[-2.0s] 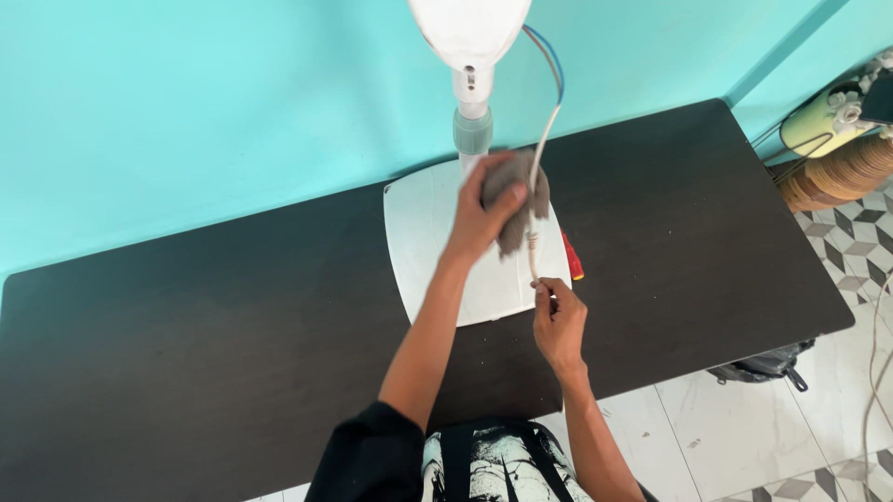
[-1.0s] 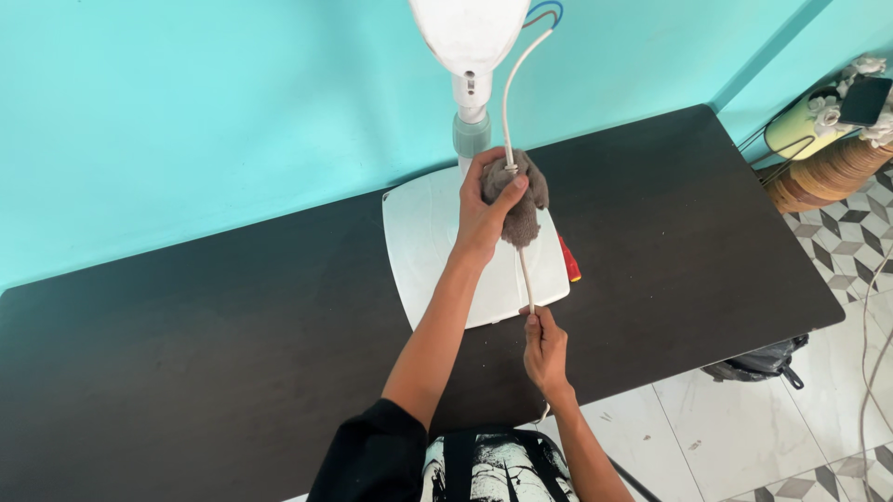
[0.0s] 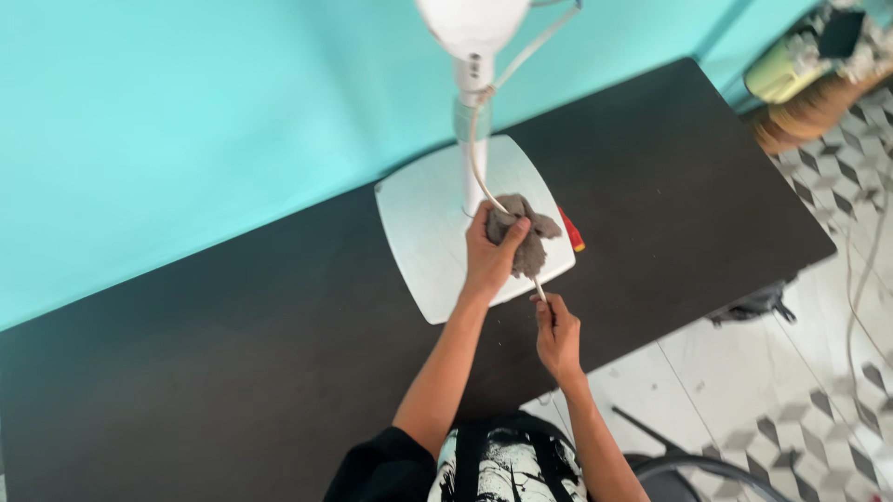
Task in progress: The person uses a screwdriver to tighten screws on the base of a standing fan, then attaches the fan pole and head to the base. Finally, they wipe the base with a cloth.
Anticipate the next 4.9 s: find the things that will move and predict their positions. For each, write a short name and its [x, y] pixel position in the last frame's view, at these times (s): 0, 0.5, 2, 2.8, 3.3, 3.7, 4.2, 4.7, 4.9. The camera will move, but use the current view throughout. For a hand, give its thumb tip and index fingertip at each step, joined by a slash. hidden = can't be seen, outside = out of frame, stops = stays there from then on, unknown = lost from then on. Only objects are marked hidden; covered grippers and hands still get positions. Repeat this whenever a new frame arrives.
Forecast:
gray cloth: [522, 230] [584, 275] [591, 203] [555, 189] [550, 199] [570, 216] [576, 213] [558, 215] [573, 224]
white power cord with plug: [483, 184] [493, 223] [474, 159] [454, 110] [507, 175] [525, 163] [514, 116] [495, 123] [515, 108]
left hand: [528, 221]/[518, 211] [592, 268]/[581, 256] [591, 190]/[575, 183] [561, 181]/[544, 175] [555, 189]/[539, 186] [576, 205]/[560, 199] [579, 202]/[562, 194] [564, 206]/[546, 198] [577, 214]/[559, 206]
right hand: [541, 296]/[535, 297] [589, 299]/[585, 284] [605, 245]/[596, 251] [579, 242]/[572, 247] [577, 239]/[569, 247] [579, 234]/[572, 236] [577, 234]/[570, 234] [577, 248]/[569, 251] [576, 248]/[569, 252]

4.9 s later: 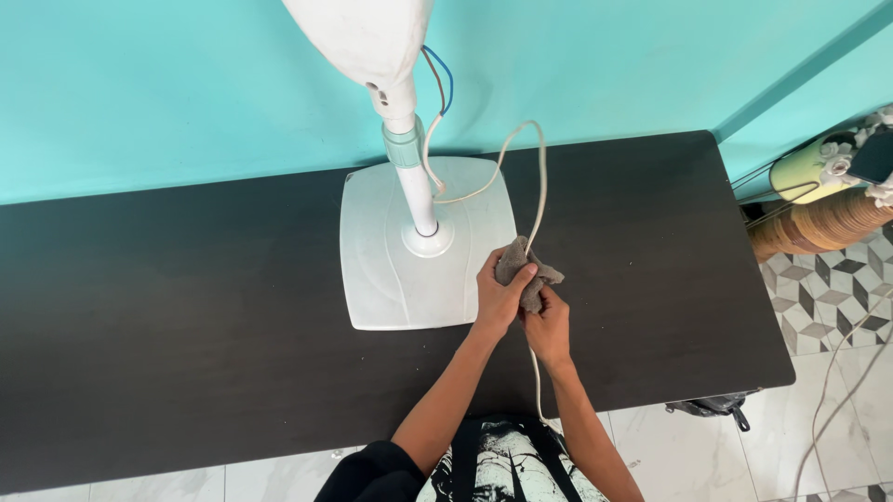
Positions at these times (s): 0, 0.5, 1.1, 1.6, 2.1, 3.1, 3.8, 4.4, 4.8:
gray cloth: [527, 272] [494, 264] [457, 261] [443, 294] [459, 311] [458, 331] [425, 328] [393, 304] [377, 262]
white power cord with plug: [509, 139] [473, 109] [448, 107] [530, 99] [542, 136] [528, 218] [521, 215] [537, 209] [544, 206]
left hand: [533, 263]/[522, 249] [507, 254]/[500, 241] [480, 249]/[470, 234] [481, 282]/[469, 261] [490, 309]/[481, 281] [485, 321]/[485, 302] [458, 309]/[453, 299] [427, 294]/[410, 286] [415, 273]/[392, 249]
right hand: [526, 296]/[519, 296] [514, 301]/[507, 305] [500, 317]/[492, 311] [506, 297]/[502, 283] [507, 255]/[500, 256] [528, 257]/[524, 258] [466, 289]/[467, 272] [463, 289]/[476, 279] [460, 279]/[477, 274]

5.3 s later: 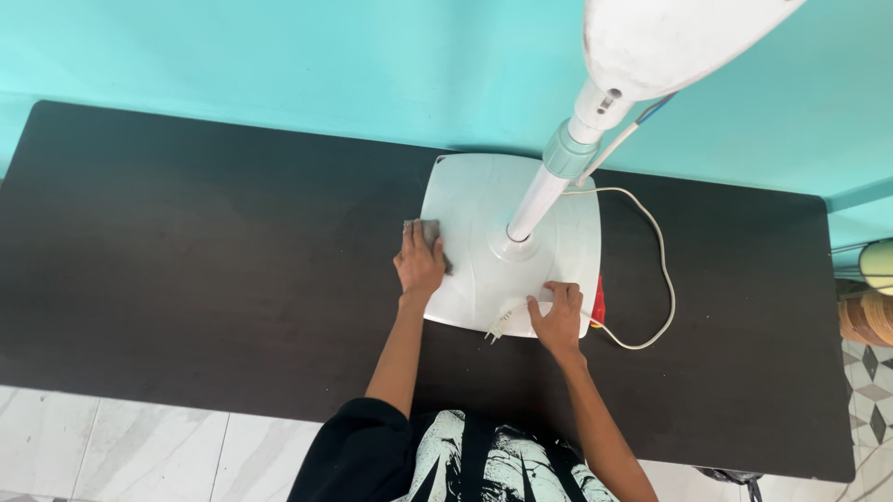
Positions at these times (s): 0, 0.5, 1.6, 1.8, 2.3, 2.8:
gray cloth: [428, 237] [426, 290] [431, 314] stops
white power cord with plug: [661, 244] [681, 243] [705, 262] stops
left hand: [442, 241]/[419, 221] [435, 292]/[413, 272] [487, 273]/[476, 244] [500, 270]/[486, 238] [512, 280]/[493, 244] [518, 288]/[501, 252]
right hand: [529, 300]/[546, 286] [548, 300]/[563, 296] [549, 286]/[565, 276] [545, 277]/[560, 262] [546, 279]/[572, 250] [545, 292]/[570, 265]

